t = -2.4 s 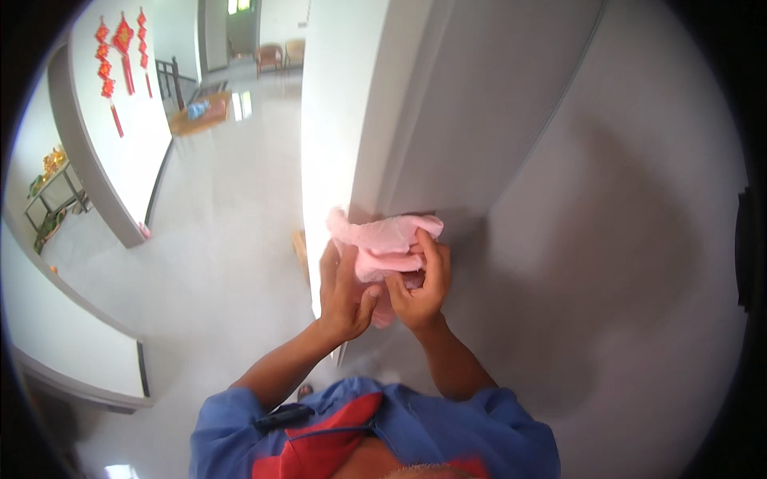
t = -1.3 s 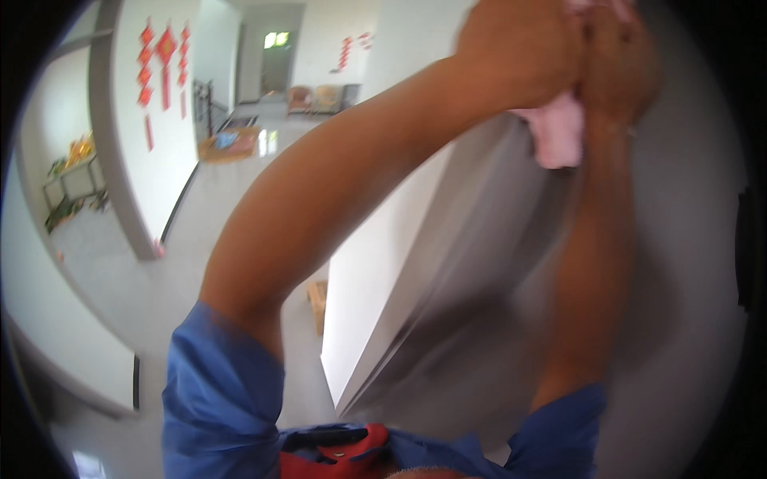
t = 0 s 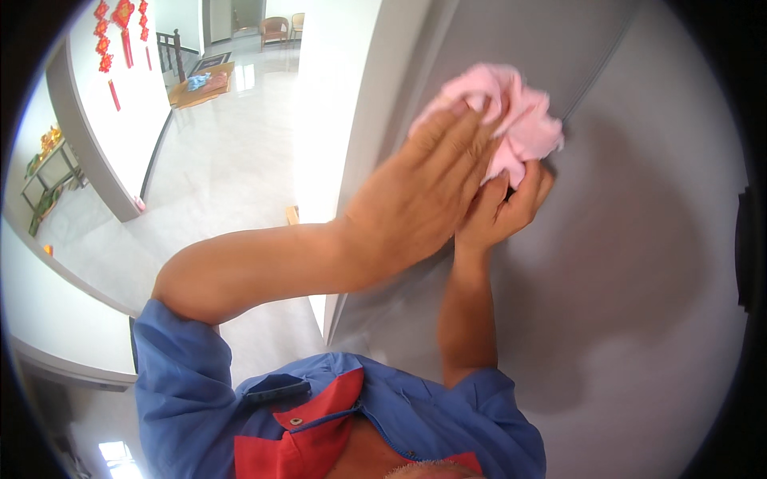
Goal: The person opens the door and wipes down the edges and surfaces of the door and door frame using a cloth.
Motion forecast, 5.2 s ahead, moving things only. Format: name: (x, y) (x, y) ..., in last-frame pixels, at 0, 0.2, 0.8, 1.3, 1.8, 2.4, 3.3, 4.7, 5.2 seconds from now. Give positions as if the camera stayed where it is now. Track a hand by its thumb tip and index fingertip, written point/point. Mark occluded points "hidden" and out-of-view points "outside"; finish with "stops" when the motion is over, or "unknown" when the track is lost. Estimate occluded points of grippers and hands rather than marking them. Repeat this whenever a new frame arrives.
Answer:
pink cloth: (503, 110) (442, 118) (400, 207) (377, 255) (451, 212) (366, 232) (354, 294) hidden hidden
left hand: (454, 197)/(481, 141) (417, 203)/(428, 142) unknown
right hand: (498, 169)/(517, 141) (461, 177)/(488, 144) unknown

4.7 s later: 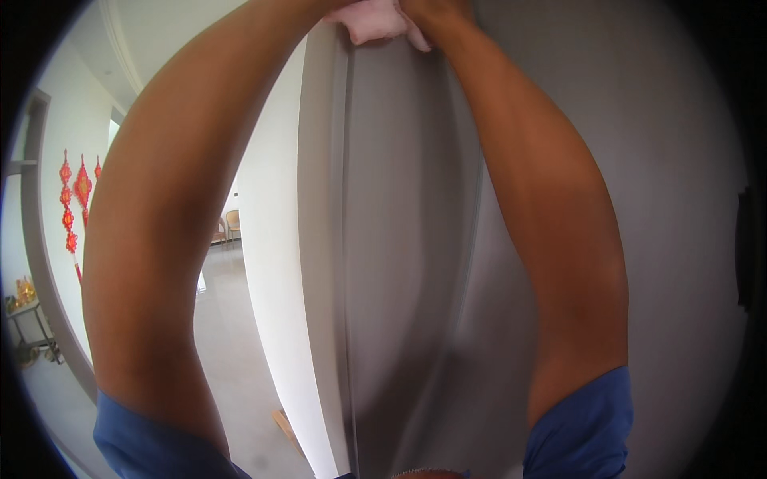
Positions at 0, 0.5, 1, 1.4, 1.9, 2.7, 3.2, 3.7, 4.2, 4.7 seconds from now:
pink cloth: (376, 22) (436, 43) (424, 243) (432, 390) (403, 270) (365, 462) (419, 404) (388, 380) (386, 344) (357, 342)
right hand: outside outside (449, 155)/(469, 126) (398, 411)/(436, 393) (401, 288)/(422, 242) (375, 466)/(384, 447) (415, 401)/(439, 379) (407, 386)/(426, 354) (415, 346)/(424, 307) (389, 364)/(392, 323)

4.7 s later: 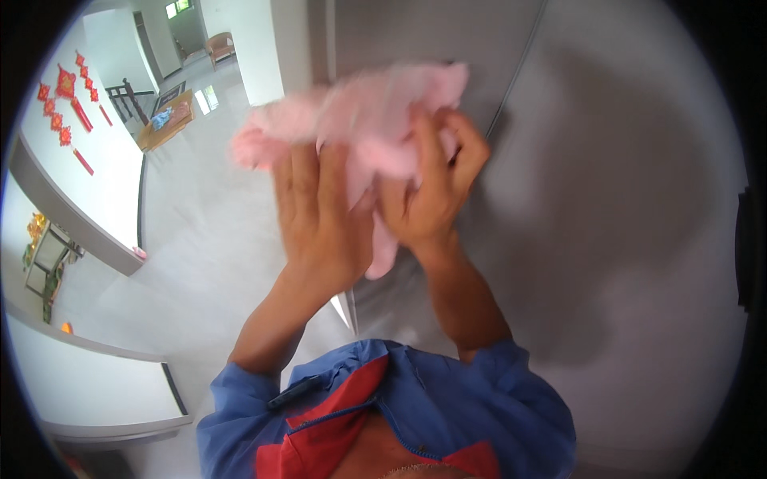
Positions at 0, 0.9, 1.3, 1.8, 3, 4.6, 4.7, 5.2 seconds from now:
pink cloth: (366, 122) (361, 273) (366, 280) (372, 226) (362, 298) (367, 246) (347, 262) (335, 210)
left hand: (368, 186)/(348, 137) (370, 291)/(351, 254) (369, 304)/(354, 283) (375, 260)/(344, 235) (356, 315)/(349, 296) (393, 266)/(383, 239) (396, 265)/(389, 231) (378, 197)/(370, 159)
right hand: (406, 160)/(421, 100) (364, 284)/(377, 270) (366, 297)/(391, 287) (381, 260)/(403, 239) (373, 318)/(381, 291) (390, 308)/(425, 251) (390, 329)/(413, 251) (425, 369)/(404, 192)

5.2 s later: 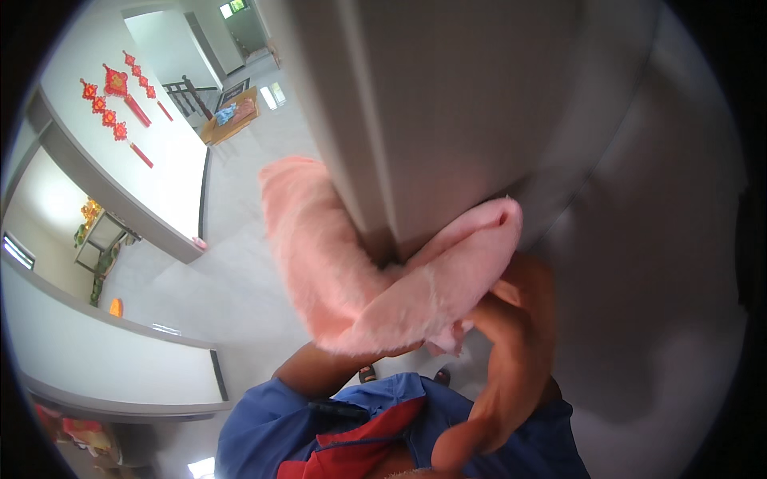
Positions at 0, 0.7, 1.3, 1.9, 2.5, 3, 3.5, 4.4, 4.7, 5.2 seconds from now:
pink cloth: (378, 287) (388, 203) hidden hidden hidden hidden hidden (474, 260) (382, 263) (197, 320)
left hand: (431, 257)/(424, 214) (436, 247)/(412, 199) unknown
right hand: (437, 466)/(454, 279) (431, 294)/(492, 207) unknown

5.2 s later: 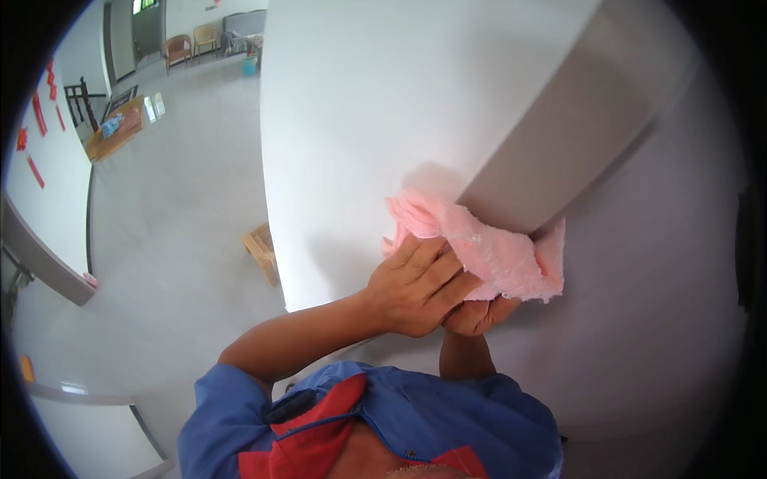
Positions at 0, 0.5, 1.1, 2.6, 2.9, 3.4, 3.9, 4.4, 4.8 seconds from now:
pink cloth: (485, 249) (555, 305) (496, 257) (515, 200) (516, 193) (554, 177) (599, 131) (586, 162) (603, 98)
left hand: (461, 288)/(478, 262) (529, 367)/(563, 339) (486, 278)/(495, 265) (506, 226)/(516, 207) (507, 222)/(518, 203) (539, 213)/(556, 191) (571, 178)/(590, 158) (626, 138)/(640, 111) (634, 84)/(646, 65)

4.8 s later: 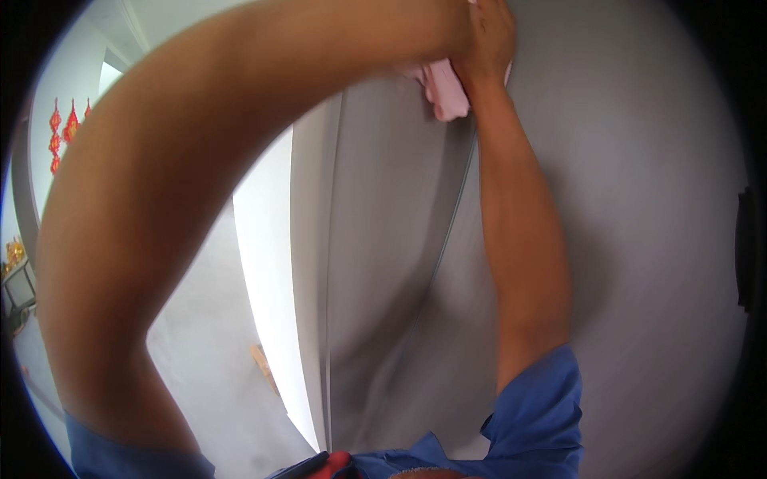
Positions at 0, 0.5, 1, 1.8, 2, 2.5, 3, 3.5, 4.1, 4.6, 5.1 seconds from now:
pink cloth: (443, 86) (433, 3) outside (361, 369) (342, 365) (357, 349) (361, 354) (358, 343) (346, 295) (283, 322) (303, 348)
left hand: (438, 21)/outside outside outside (355, 396)/(360, 383) (339, 391)/(340, 378) (347, 386)/(351, 364) (353, 394)/(356, 369) (351, 384)/(353, 358) (358, 352)/(354, 318) (300, 376)/(295, 336) (316, 394)/(304, 354)
right hand: outside outside outside (350, 375)/(365, 340) (341, 381)/(353, 353) (369, 352)/(381, 323) (361, 360)/(375, 334) (348, 351)/(369, 319) (318, 324)/(341, 279) (280, 357)/(300, 321) (306, 373)/(319, 350)

